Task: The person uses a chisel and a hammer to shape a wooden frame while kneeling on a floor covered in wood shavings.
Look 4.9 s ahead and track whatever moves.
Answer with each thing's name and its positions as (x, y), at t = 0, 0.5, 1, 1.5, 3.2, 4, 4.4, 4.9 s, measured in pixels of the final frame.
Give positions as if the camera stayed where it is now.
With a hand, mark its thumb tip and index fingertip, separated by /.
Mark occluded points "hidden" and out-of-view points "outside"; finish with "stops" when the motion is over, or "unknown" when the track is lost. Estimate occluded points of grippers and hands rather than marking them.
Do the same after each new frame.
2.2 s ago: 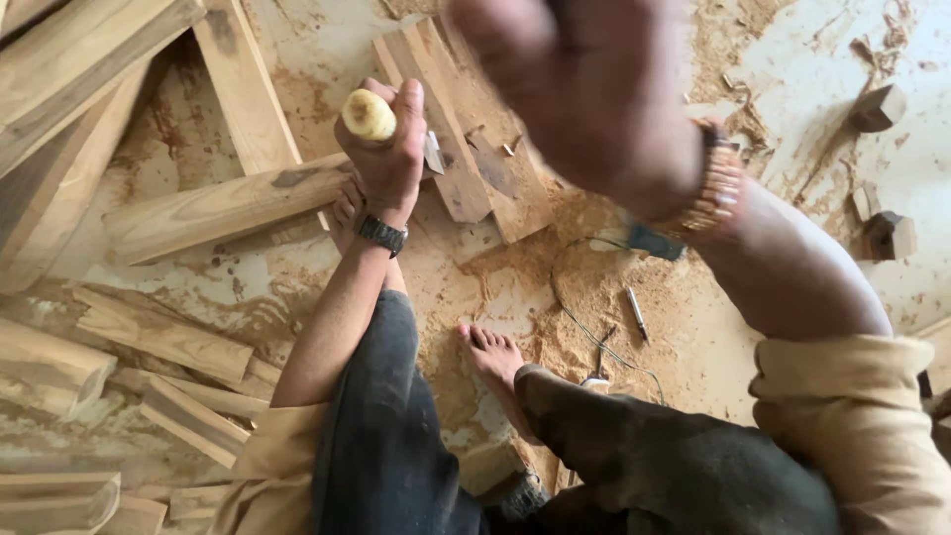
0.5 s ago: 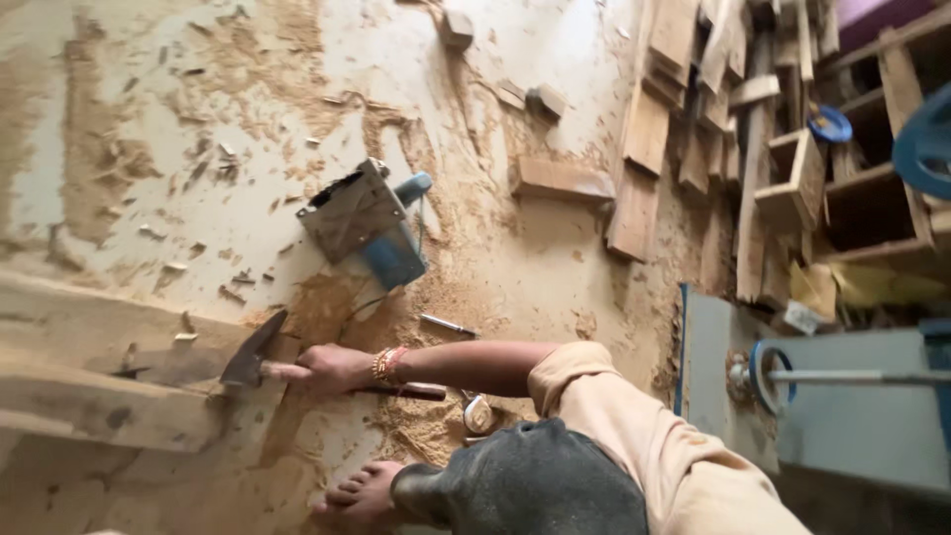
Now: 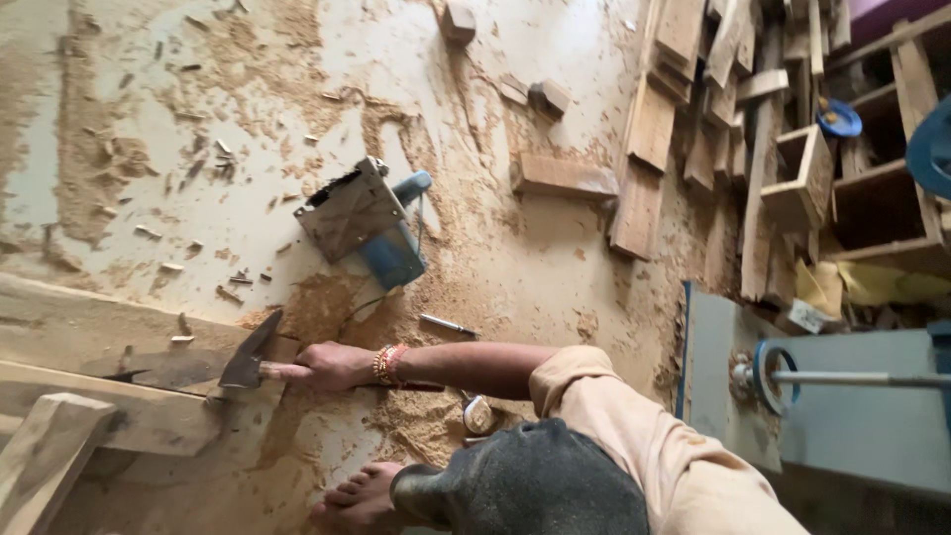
hammer with wooden handle: (305, 374) (331, 343) (310, 346) (313, 342) outside outside outside (165, 354)
right hand: (283, 373)/(318, 382) (295, 340)/(333, 353) (273, 345)/(317, 356) (271, 340)/(318, 352) outside outside/(28, 424) (10, 483)/(101, 420) (138, 388)/(213, 364)

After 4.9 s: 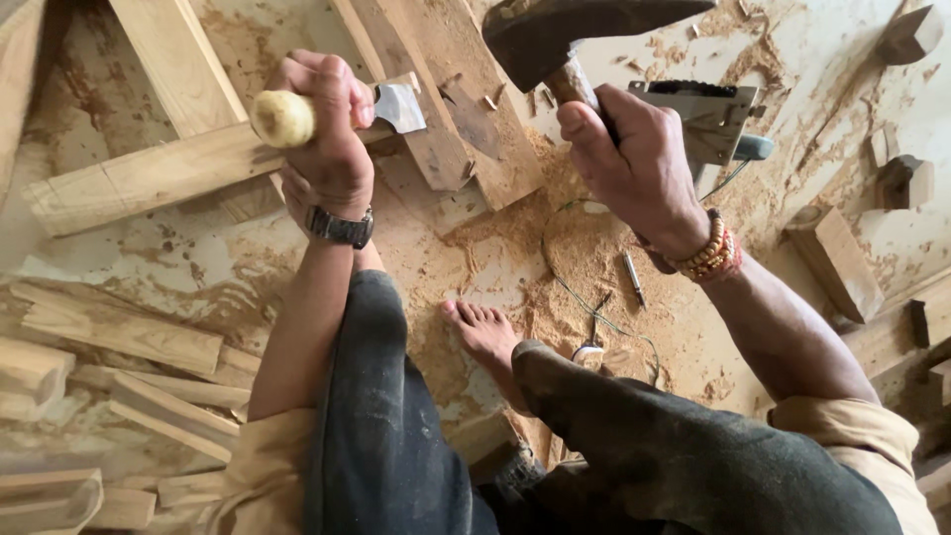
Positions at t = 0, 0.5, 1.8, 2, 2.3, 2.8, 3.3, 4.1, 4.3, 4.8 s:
wide chisel with pale handle: (334, 113) (354, 118) (405, 120) (369, 124) (272, 85) (128, 156) (163, 217) (59, 133) (232, 92) (328, 64)
hammer with wooden handle: (591, 107) (671, 99) (468, 138) (490, 114) (564, 128) (570, 197) (571, 194) (573, 194) (567, 193) (564, 192)
wooden beam with dark grain: (215, 163) (215, 163) (215, 163) (215, 163) (215, 163) (260, 114) (253, 118) (222, 162) stops
left hand: (336, 62)/(333, 90) (375, 67)/(368, 99) (435, 99)/(424, 100) (390, 110)/(345, 79) (284, 13)/(294, 41) (222, 169)/(203, 99) (228, 169)/(222, 122) (157, 116)/(114, 108) (212, 32)/(212, 50) outside/(323, 21)
right hand: (567, 112)/(592, 146) outside/(635, 24) (430, 167)/(492, 139) (486, 149)/(523, 145) (548, 132)/(567, 157) (541, 166)/(557, 210) (546, 171)/(566, 208) (542, 171)/(563, 210) (542, 174)/(562, 211) (539, 170)/(557, 204)

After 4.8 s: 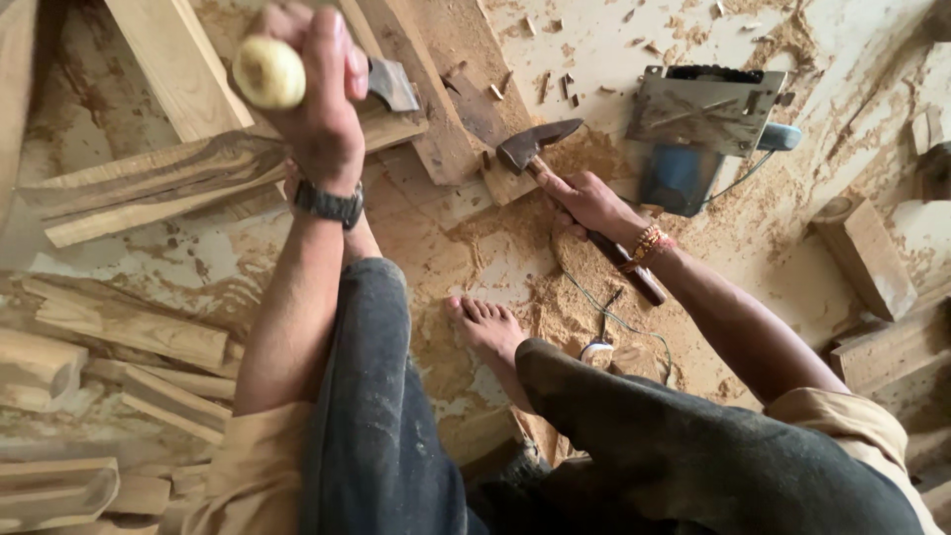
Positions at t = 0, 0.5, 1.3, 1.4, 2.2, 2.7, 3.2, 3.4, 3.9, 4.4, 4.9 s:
wide chisel with pale handle: (324, 82) (325, 58) (360, 47) (382, 77) (307, 153) (354, 123) (378, 117) (408, 147) (111, 194) (166, 219) (147, 244)
hammer with wooden handle: (568, 201) (575, 85) (453, 36) (433, 28) (567, 103) (511, 84) (428, 56) (473, 122) (555, 202) (554, 212) (560, 203)
wooden beam with dark grain: (230, 168) (230, 168) (230, 168) (230, 168) (230, 168) (230, 168) (230, 168) (230, 168) (247, 154) (225, 136) (243, 164)
left hand: (324, 15)/(319, 39) (355, 7)/(354, 31) (401, 20)/(390, 28) (409, 34)/(393, 21) (306, 103)/(299, 129) (380, 79)/(371, 109) (414, 93)/(398, 93) (440, 114)/(396, 82) (261, 171)/(222, 103) (236, 162)/(198, 130) (227, 199)/(210, 178)
right hand: (542, 179)/(561, 213) (560, 78)/(562, 115) unknown

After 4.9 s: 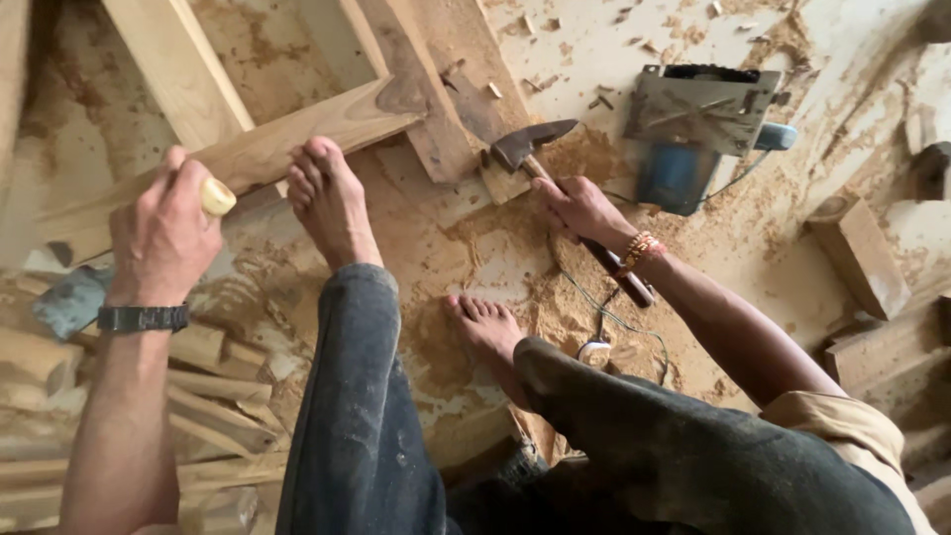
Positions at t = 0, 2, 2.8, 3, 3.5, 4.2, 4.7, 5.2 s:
wide chisel with pale handle: (141, 250) hidden (321, 53) (322, 46) (386, 69) (355, 45) (369, 96) (283, 131)
hammer with wooden handle: (559, 201) (560, 86) (641, 28) (648, 9) (399, 53) outside (433, 74) (552, 92)
wooden beam with dark grain: (238, 166) (184, 199) stops
right hand: (538, 185)/(555, 223) (550, 118)/(568, 145) (458, 257)/(451, 232) (450, 322)/(447, 300) (398, 87)/(442, 28) (401, 30)/(453, 32) (436, 86)/(495, 94) (501, 56)/(529, 103)

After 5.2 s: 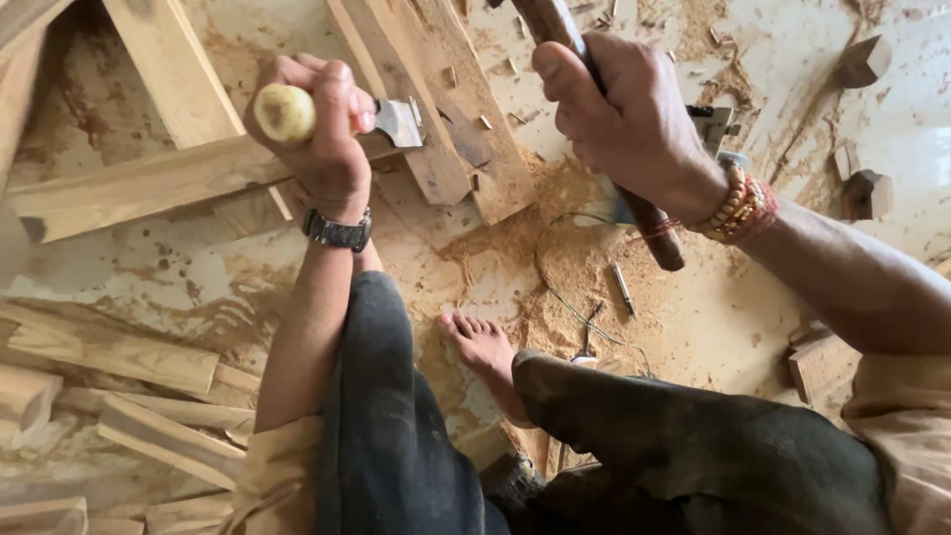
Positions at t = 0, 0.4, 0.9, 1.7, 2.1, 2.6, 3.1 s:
wide chisel with pale handle: (334, 119) (362, 118) (377, 105) (420, 149) (106, 331) (306, 321) hidden
hammer with wooden handle: (591, 97) (585, 103) (550, 119) (501, 141) (581, 205) (584, 248) (580, 247)
wooden beam with dark grain: (215, 171) (215, 171) (215, 171) (215, 171) (215, 171) (215, 171) (267, 170)
left hand: (337, 63)/(330, 96) (369, 69)/(362, 96) (397, 59)/(390, 87) (451, 115)/(418, 88) (156, 244)/(154, 265) (330, 249)/(316, 238) (338, 164)/(303, 112)
right hand: (552, 61)/(566, 107) (547, 87)/(567, 131) (575, 84)/(571, 87) (504, 152)/(545, 151) (550, 171)/(575, 215) (568, 236)/(575, 268) (561, 240)/(573, 254)

